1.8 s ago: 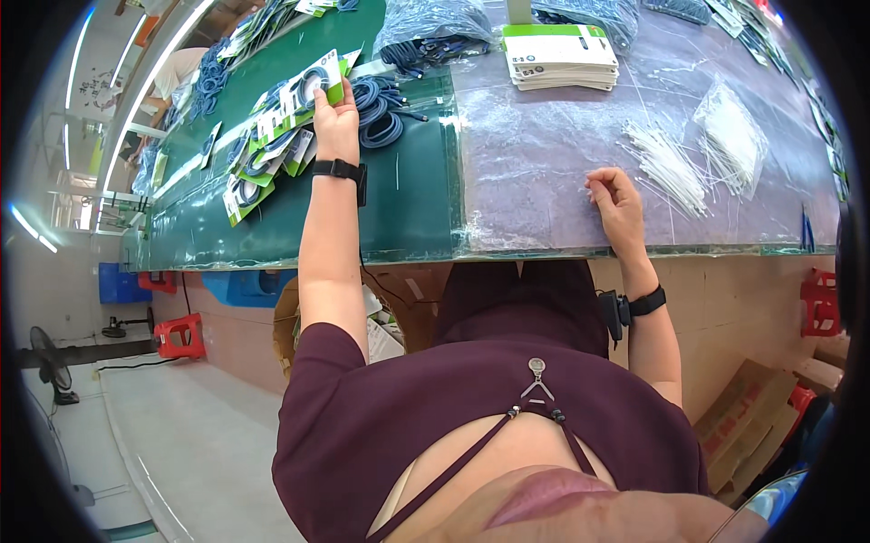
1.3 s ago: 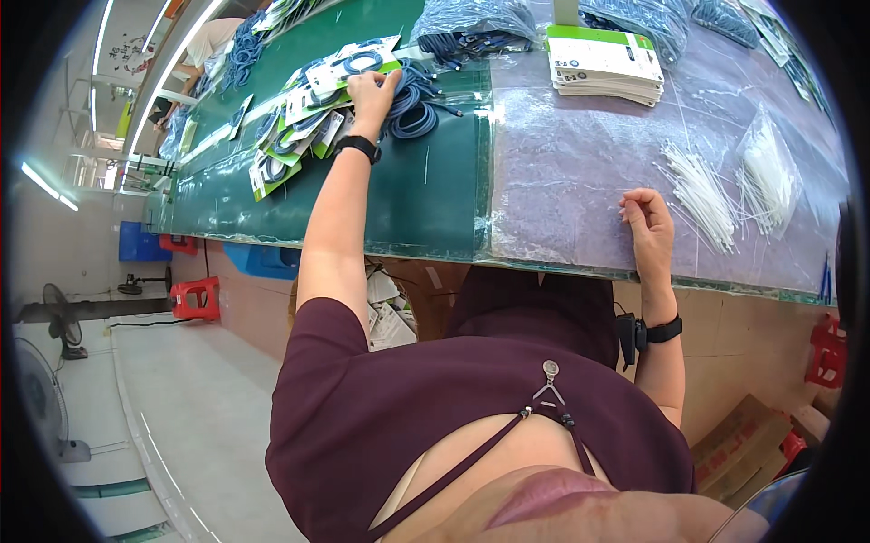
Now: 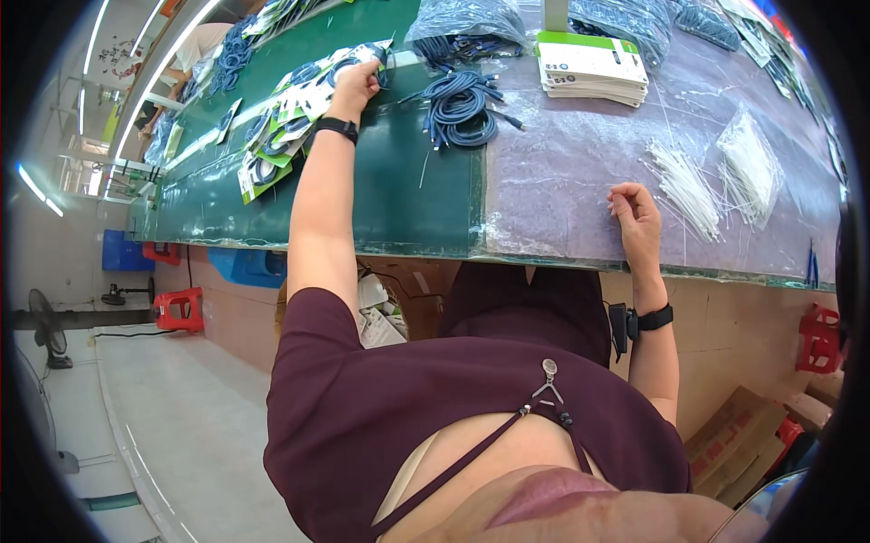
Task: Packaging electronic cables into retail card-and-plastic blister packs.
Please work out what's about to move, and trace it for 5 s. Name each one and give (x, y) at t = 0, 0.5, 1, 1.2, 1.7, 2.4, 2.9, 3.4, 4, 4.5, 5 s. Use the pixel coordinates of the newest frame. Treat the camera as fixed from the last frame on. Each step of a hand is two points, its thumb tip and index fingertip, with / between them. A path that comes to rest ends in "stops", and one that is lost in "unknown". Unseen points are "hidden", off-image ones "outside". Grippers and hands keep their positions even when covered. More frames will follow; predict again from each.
coiled blue USB-C cable: (377, 65) (398, 29) (608, 146) (660, 159) (672, 163) (672, 164) (667, 202) (687, 181) (684, 135) (624, 151) (621, 144)
green and white backing card: (591, 58) (591, 58) (591, 58) (591, 58) (591, 58) (579, 56) (581, 56) (601, 66) (606, 131) (631, 176) (624, 156)
left hand: (377, 63)/(377, 72) (358, 26)/(368, 33) (577, 100)/(592, 129) (596, 72)/(588, 58) (583, 82)/(577, 66) (551, 63)/(556, 79) (552, 63)/(552, 70) (569, 75)/(573, 81) (579, 122)/(588, 118) (611, 151)/(622, 145) (602, 150)/(608, 134)

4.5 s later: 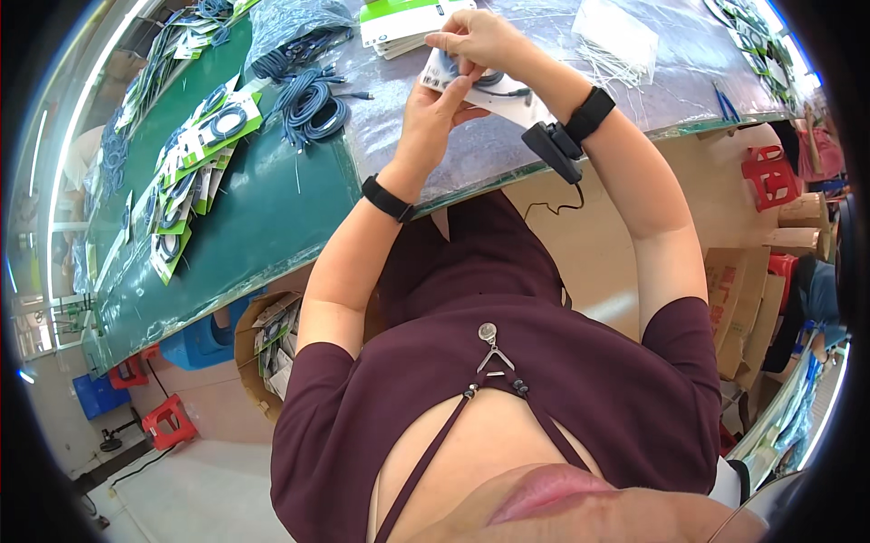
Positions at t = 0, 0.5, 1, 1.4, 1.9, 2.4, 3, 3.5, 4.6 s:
coiled blue USB-C cable: (470, 71) (459, 63) (469, 66) (452, 67) (421, 72) (425, 69) (446, 66) (447, 72) (394, 53)
green and white backing card: (487, 90) (471, 75) (471, 73) (456, 78) (438, 86) (447, 77) (456, 77) (463, 87) (412, 67)
white zip tie: hidden hidden hidden hidden hidden (537, 121) (452, 134) (490, 129) (449, 107)
left hand: (453, 73)/(464, 66) (444, 76)/(446, 62) (460, 84)/(458, 68) (449, 83)/(440, 64) (418, 81)/(404, 64) (419, 81)/(416, 72) (447, 85)/(436, 68) (446, 88)/(445, 75) (401, 82)/(413, 81)
right hand: (442, 35)/(446, 41) (495, 82)/(482, 68) (488, 98)/(478, 84) (477, 100)/(471, 81) (558, 108)/(564, 104) (556, 118)/(554, 115) (474, 116)/(468, 111) (495, 99)/(493, 93) (484, 117)/(492, 117)

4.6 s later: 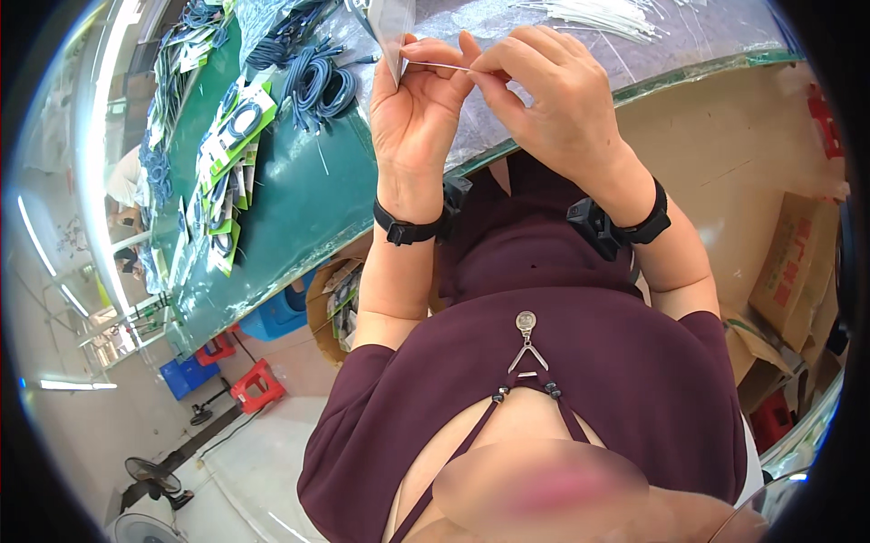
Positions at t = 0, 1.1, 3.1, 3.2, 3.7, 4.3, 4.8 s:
coiled blue USB-C cable: (362, 19) (479, 16) (664, 161) (665, 162) (637, 91) outside outside
green and white backing card: (390, 27) (523, 24) (580, 93) (580, 93) (552, 57) outside (472, 1)
white zip tie: (439, 65) hidden hidden hidden hidden (505, 17) (496, 18)
left hand: (382, 47)/(395, 42) (476, 44)/(490, 33) (502, 108)/(510, 68) (501, 107)/(512, 67) (501, 77)/(504, 39) (471, 29)/(458, 9) (468, 27)/(449, 4)
right hand: (489, 68)/(497, 67) (536, 65)/(532, 43) (527, 125)/(507, 63) (526, 126)/(504, 62) (545, 117)/(536, 83) (523, 29)/(523, 9) (520, 25)/(517, 15)

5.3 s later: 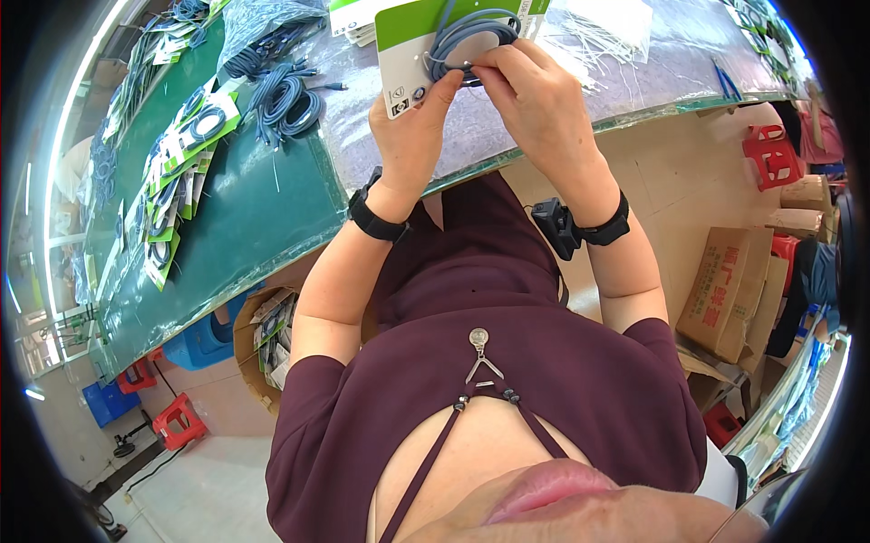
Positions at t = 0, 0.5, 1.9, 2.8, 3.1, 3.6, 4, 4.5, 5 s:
coiled blue USB-C cable: (473, 45) (462, 43) (448, 53) (452, 113) (467, 111) (472, 94) (470, 80) (468, 85) (415, 75)
green and white backing card: (459, 45) (450, 43) (456, 59) (453, 102) (461, 104) (447, 82) (446, 82) (446, 92) (402, 88)
white zip tie: (459, 67) hidden (461, 90) (487, 116) (499, 95) (490, 66) (463, 53) (460, 59) (397, 53)
left hand: (455, 75)/(447, 68) (453, 69)/(447, 63) (437, 84)/(431, 63) (392, 86)/(400, 64) (415, 110)/(436, 100) (437, 109)/(447, 93) (438, 109)/(446, 93) (439, 113)/(443, 96) (381, 102)/(383, 88)
right hand: (485, 71)/(491, 65) (471, 75)/(471, 67) (463, 87)/(464, 64) (494, 77)/(476, 88) (487, 59)/(472, 69) (475, 105)/(480, 82) (473, 114)/(466, 100) (463, 117)/(459, 102) (533, 79)/(540, 72)

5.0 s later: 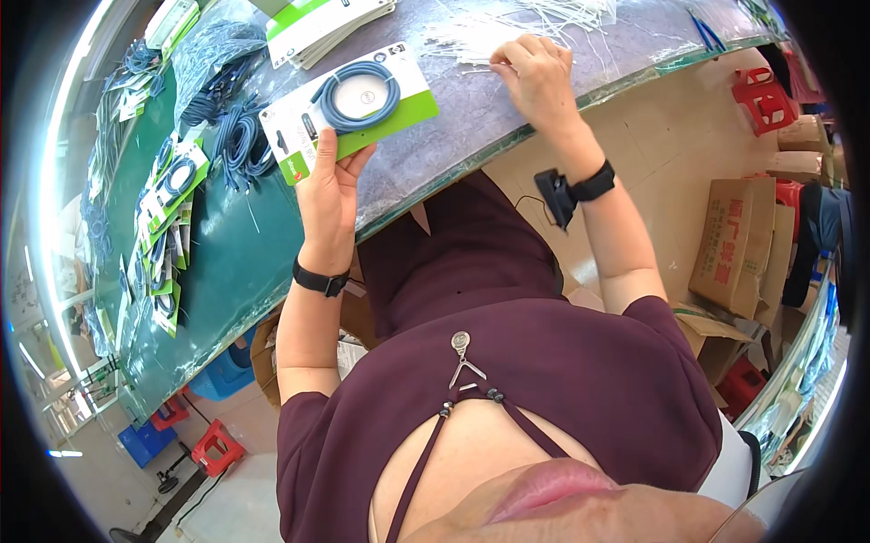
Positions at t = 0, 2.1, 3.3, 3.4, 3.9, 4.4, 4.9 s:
coiled blue USB-C cable: (360, 95) hidden hidden hidden (347, 85) (369, 65) (379, 82)
green and white backing card: (349, 111) (283, 112) (287, 109) (287, 109) (372, 86) (348, 85) (354, 98)
white zip tie: (336, 76) (327, 81) (334, 79) (335, 79) (333, 63) (332, 47) (352, 54)
white zip tie: (480, 69) (338, 146) (346, 139) (346, 138) (371, 136) (395, 135) (379, 112)
left hand: (331, 133)/(332, 115) (312, 147)/(314, 134) unknown
right hand: (488, 70)/(493, 61) (386, 128)/(378, 124) (391, 120)/(383, 115) (391, 119)/(384, 115) (391, 122)/(385, 108) (448, 104)/(441, 80) (406, 124)/(376, 100)

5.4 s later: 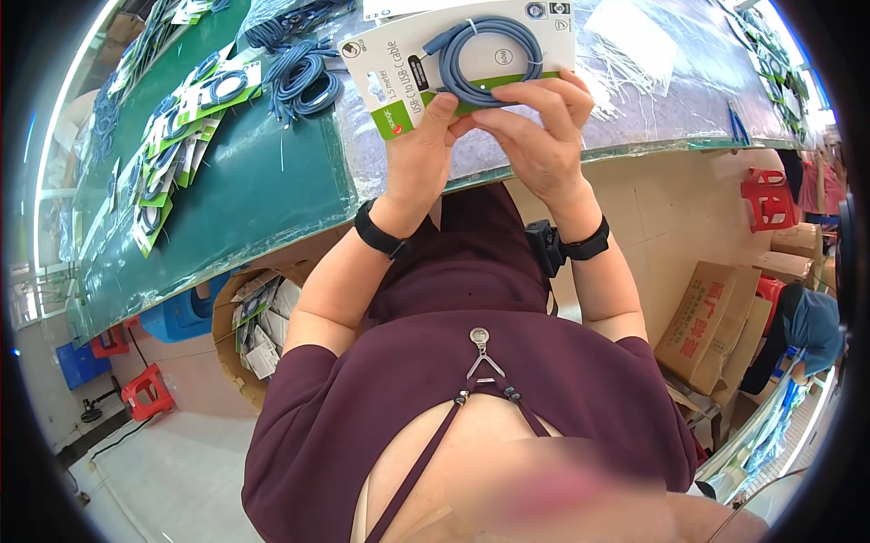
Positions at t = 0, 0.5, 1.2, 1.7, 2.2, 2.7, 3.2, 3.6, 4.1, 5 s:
coiled blue USB-C cable: (491, 61) (488, 62) hidden hidden (488, 52) (492, 71) (501, 85) (497, 67) (482, 68) (489, 81)
green and white backing card: (459, 65) (453, 68) (520, 137) (521, 153) (442, 60) (444, 76) (460, 90) (475, 69) (458, 71) (469, 75)
white zip tie: (473, 27) (478, 31) (545, 47) (553, 58) (464, 13) (489, 43) (513, 62) (474, 25) (467, 31) (484, 45)
white zip tie: hidden hidden hidden hidden (486, 85) (483, 92) (487, 109) (490, 119) (474, 102) (473, 109)
left hand: (442, 92)/(450, 73) (443, 106)/(445, 85) (467, 123)/(478, 97) (472, 134)/(487, 110) (440, 93)/(433, 66) (434, 111)/(430, 94) (450, 123)/(446, 93) (435, 93)/(462, 74) (435, 92)/(449, 72) (466, 109)/(462, 90)
right hand: (494, 121)/(489, 107) (500, 123)/(491, 121) (484, 151)/(475, 134) (488, 158)/(486, 148) (510, 104)/(513, 90) (514, 112)/(509, 99) (512, 106)/(509, 90) (509, 102)/(516, 78) (537, 86)/(546, 60) (538, 100)/(553, 77)

